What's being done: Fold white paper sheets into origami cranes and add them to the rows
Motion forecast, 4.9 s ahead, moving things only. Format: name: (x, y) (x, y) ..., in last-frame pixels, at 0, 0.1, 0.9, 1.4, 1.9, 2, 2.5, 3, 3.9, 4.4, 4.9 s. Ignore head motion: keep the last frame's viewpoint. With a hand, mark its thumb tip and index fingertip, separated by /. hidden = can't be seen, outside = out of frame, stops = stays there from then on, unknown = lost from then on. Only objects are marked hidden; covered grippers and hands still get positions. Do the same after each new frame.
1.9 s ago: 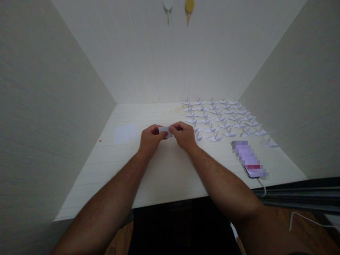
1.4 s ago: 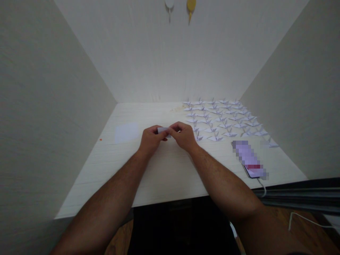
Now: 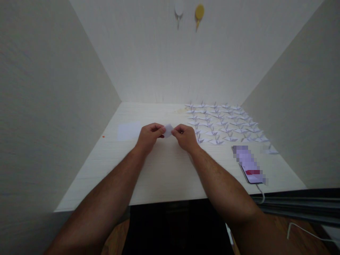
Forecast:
left hand: (166, 129)/(164, 130) (166, 128)/(163, 130) (166, 128)/(165, 129) (168, 130)/(165, 131) (169, 135)/(166, 131) (169, 136)/(167, 131) (171, 138)/(169, 134) (167, 130)/(165, 132) (168, 134)/(166, 133) (166, 128)/(166, 130) (169, 130)/(166, 128)
right hand: (172, 131)/(174, 135) (171, 132)/(173, 135) (169, 135)/(170, 138) (172, 131)/(174, 134) (174, 131)/(175, 134) (174, 131)/(175, 134) (173, 130)/(175, 133) (171, 130)/(173, 133) (172, 129)/(174, 133) (173, 127)/(174, 127) (169, 129)/(174, 129)

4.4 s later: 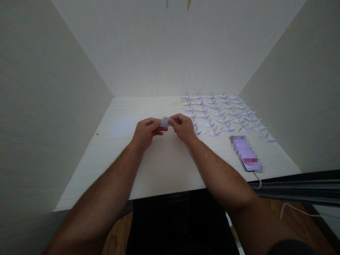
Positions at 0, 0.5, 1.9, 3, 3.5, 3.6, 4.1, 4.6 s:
right hand: (169, 120)/(169, 120) (164, 122)/(170, 122) (167, 124)/(170, 124) (166, 126)/(162, 124) (168, 129)/(163, 127) (167, 129)/(163, 127) (167, 127)/(163, 126) (164, 127)/(165, 125)

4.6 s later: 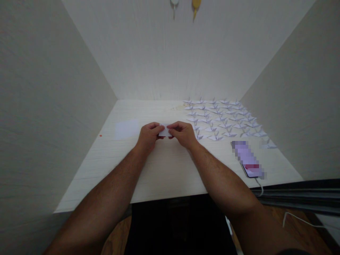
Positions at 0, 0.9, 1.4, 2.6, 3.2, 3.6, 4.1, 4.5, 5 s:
right hand: (167, 130)/(168, 128) (166, 130)/(171, 133) (168, 130)/(171, 134) (166, 133)/(169, 137) (165, 134)/(169, 139) (166, 133)/(170, 138) (167, 132)/(170, 136) (169, 129)/(173, 133) (168, 129)/(172, 132)

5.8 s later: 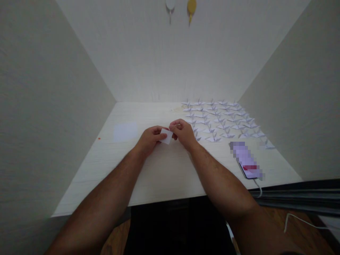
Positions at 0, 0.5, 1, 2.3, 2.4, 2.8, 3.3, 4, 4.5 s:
small folded white paper sheet: (166, 136) (162, 130) (162, 132) (165, 137) (165, 137) (166, 135) (164, 134) stops
left hand: (168, 135)/(167, 131) (163, 129)/(161, 128) (165, 132)/(161, 132) (169, 135)/(165, 138) (168, 135)/(165, 137) (166, 133)/(163, 136) (165, 132)/(162, 135) stops
right hand: (169, 127)/(172, 127) (167, 131)/(169, 127) (164, 134)/(165, 134) (168, 134)/(169, 135) (167, 133)/(169, 134) (167, 132)/(170, 133) (165, 133)/(168, 137) (164, 137)/(166, 139) (164, 137)/(166, 139)

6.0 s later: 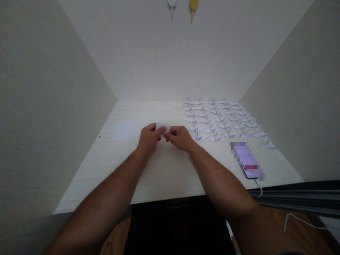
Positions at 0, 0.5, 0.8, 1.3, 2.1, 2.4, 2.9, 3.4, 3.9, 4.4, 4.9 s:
small folded white paper sheet: (163, 130) (163, 134) (164, 133) (163, 131) (165, 133) (165, 132) (168, 131) (167, 129) (168, 126) stops
left hand: (166, 128)/(163, 130) (165, 128)/(163, 131) (164, 126)/(161, 131) (164, 131)/(162, 125) (165, 131)/(162, 128) (162, 132)/(161, 128) (166, 132)/(164, 126) (166, 132)/(166, 124) (166, 129)/(164, 127) stops
right hand: (165, 134)/(168, 140) (164, 138)/(169, 143) (165, 136)/(169, 141) (165, 133)/(170, 138) (168, 131)/(167, 130) (169, 130)/(167, 129) (169, 129)/(172, 122) (173, 130)/(168, 131) (167, 131)/(169, 128) (168, 131)/(169, 128) (170, 128)/(172, 128)

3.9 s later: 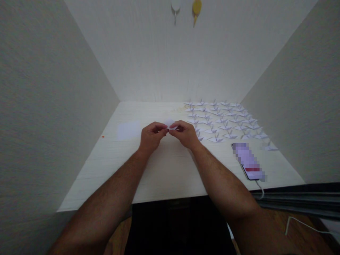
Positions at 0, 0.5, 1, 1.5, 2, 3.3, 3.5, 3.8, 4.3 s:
left hand: (168, 130)/(166, 128) (169, 130)/(165, 127) (169, 130)/(165, 128) (168, 129)/(162, 127) (168, 130)/(162, 127) (170, 131)/(164, 125) (169, 132)/(163, 126) (169, 132)/(165, 127) (169, 130)/(165, 135)

